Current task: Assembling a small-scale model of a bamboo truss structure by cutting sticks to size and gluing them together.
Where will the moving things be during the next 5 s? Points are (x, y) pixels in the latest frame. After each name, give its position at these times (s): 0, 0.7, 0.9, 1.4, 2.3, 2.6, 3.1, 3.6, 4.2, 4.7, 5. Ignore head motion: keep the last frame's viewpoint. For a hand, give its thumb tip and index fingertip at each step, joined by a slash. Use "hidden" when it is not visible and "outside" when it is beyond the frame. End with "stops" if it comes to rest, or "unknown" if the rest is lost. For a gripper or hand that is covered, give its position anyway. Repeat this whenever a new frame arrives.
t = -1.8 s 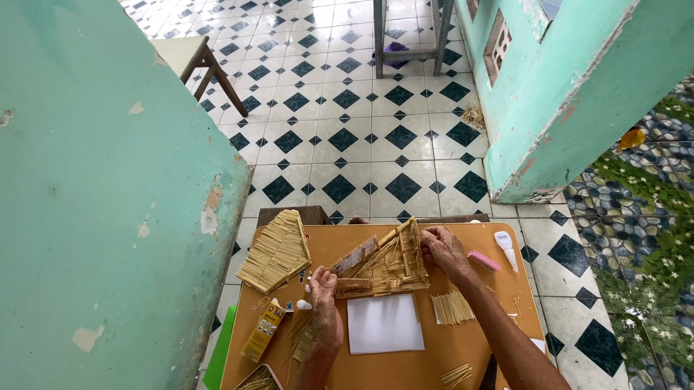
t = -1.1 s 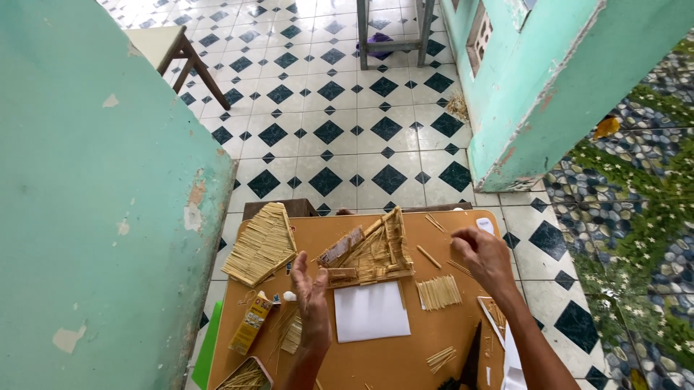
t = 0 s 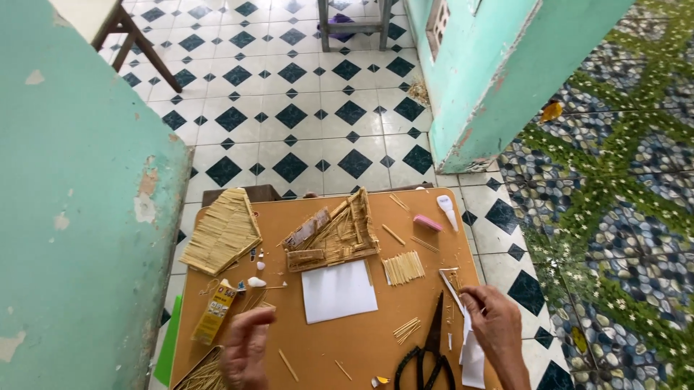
metal tin of thin sticks: (203, 374) (203, 374) (203, 374) (203, 374) (306, 347) (357, 326) (361, 314) (361, 318) (365, 319) (354, 327) (357, 330)
left hand: (264, 323)/(270, 313) (342, 380)/(343, 360) (318, 373)/(317, 355) outside/(183, 362) (308, 375)/(287, 320) (353, 346)/(338, 295) (345, 338)/(323, 291) (345, 339)/(341, 311) (347, 339)/(345, 312) (352, 344)/(350, 316) (353, 346)/(351, 318)
right hand: (464, 298)/(463, 292) (495, 298)/(484, 290) (450, 306)/(442, 294) (416, 311)/(412, 296) (385, 319)/(372, 304) (390, 315)/(375, 303) (397, 313)/(387, 298) (368, 335)/(376, 305) (369, 325)/(371, 309) (349, 315)/(355, 309) (356, 311)/(359, 308)

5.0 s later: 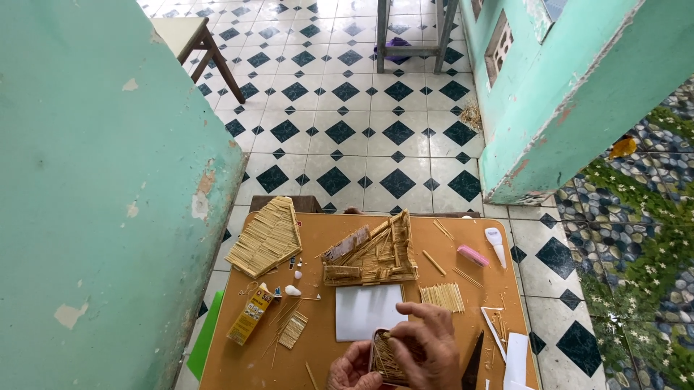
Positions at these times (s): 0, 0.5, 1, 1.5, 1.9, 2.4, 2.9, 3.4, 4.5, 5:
metal tin of thin sticks: (389, 358) (335, 367) (316, 369) (361, 353) (347, 361) (345, 358) (340, 347) hidden (346, 339) (346, 339)
short thin bamboo stick: hidden (410, 329) (409, 323) (419, 318) (406, 298) (373, 259) hidden hidden (419, 230) (419, 229)
left hand: (381, 373)/(382, 343) (307, 367)/(312, 345) (297, 366)/(306, 357) (333, 342)/(336, 335) (321, 363)/(322, 351) (308, 362)/(318, 356) (310, 356)/(314, 354) (361, 253)/(356, 228) (319, 262)/(318, 257) (314, 259)/(321, 262)
right hand: (389, 338)/(392, 334) (415, 334)/(416, 328) (413, 330)/(414, 323) (422, 324)/(424, 319) (409, 302)/(408, 297) (374, 261)/(378, 260) (369, 243)/(365, 245) (365, 235)/(362, 236) (423, 231)/(424, 224) (422, 231)/(422, 224)

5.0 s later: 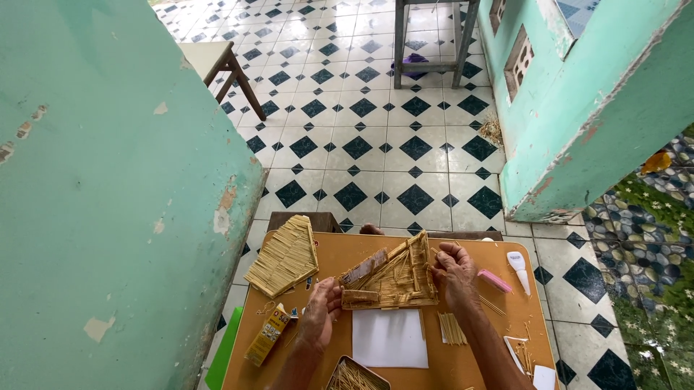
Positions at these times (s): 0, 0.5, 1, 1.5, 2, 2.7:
triangular bamboo truss model: (396, 278) (396, 279) (398, 279) (397, 301) (396, 355) (406, 378)
short thin bamboo stick: (437, 251) (438, 251) (442, 253) (449, 281) (457, 344) (493, 374)
left hand: (330, 280)/(337, 282) (336, 282)/(341, 273) (341, 281)/(343, 272) (329, 302)/(337, 293) (315, 340)/(361, 328) (315, 362)/(351, 346)
right hand: (440, 253)/(440, 246) (444, 255)/(444, 248) (449, 255)/(449, 248) (463, 285)/(459, 279) (474, 352)/(471, 337) (507, 383)/(497, 367)

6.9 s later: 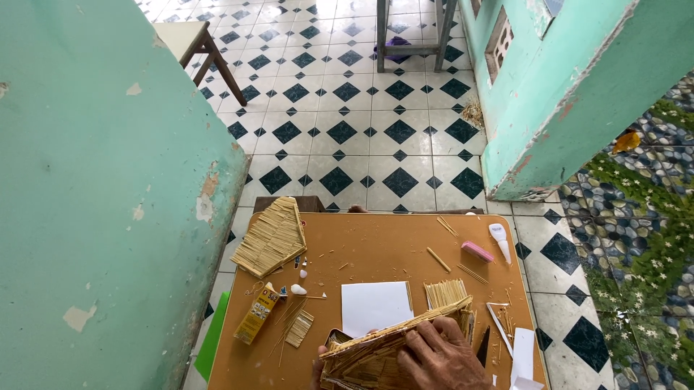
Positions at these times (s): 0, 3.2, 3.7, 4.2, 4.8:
right hand: (392, 363)/(407, 351) (413, 352)/(412, 346) (411, 354)/(411, 344) (433, 358)/(418, 334) (453, 356)/(432, 321)

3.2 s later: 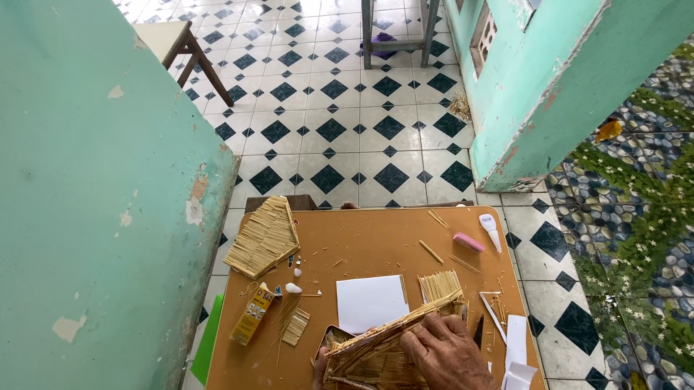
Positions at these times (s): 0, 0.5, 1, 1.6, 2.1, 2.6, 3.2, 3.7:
right hand: (410, 345)/(409, 338) (408, 347)/(407, 337) (430, 350)/(414, 327) (449, 346)/(428, 313) (432, 357)/(430, 346) (433, 357)/(449, 362) (422, 349)/(423, 347) (418, 348)/(425, 349)

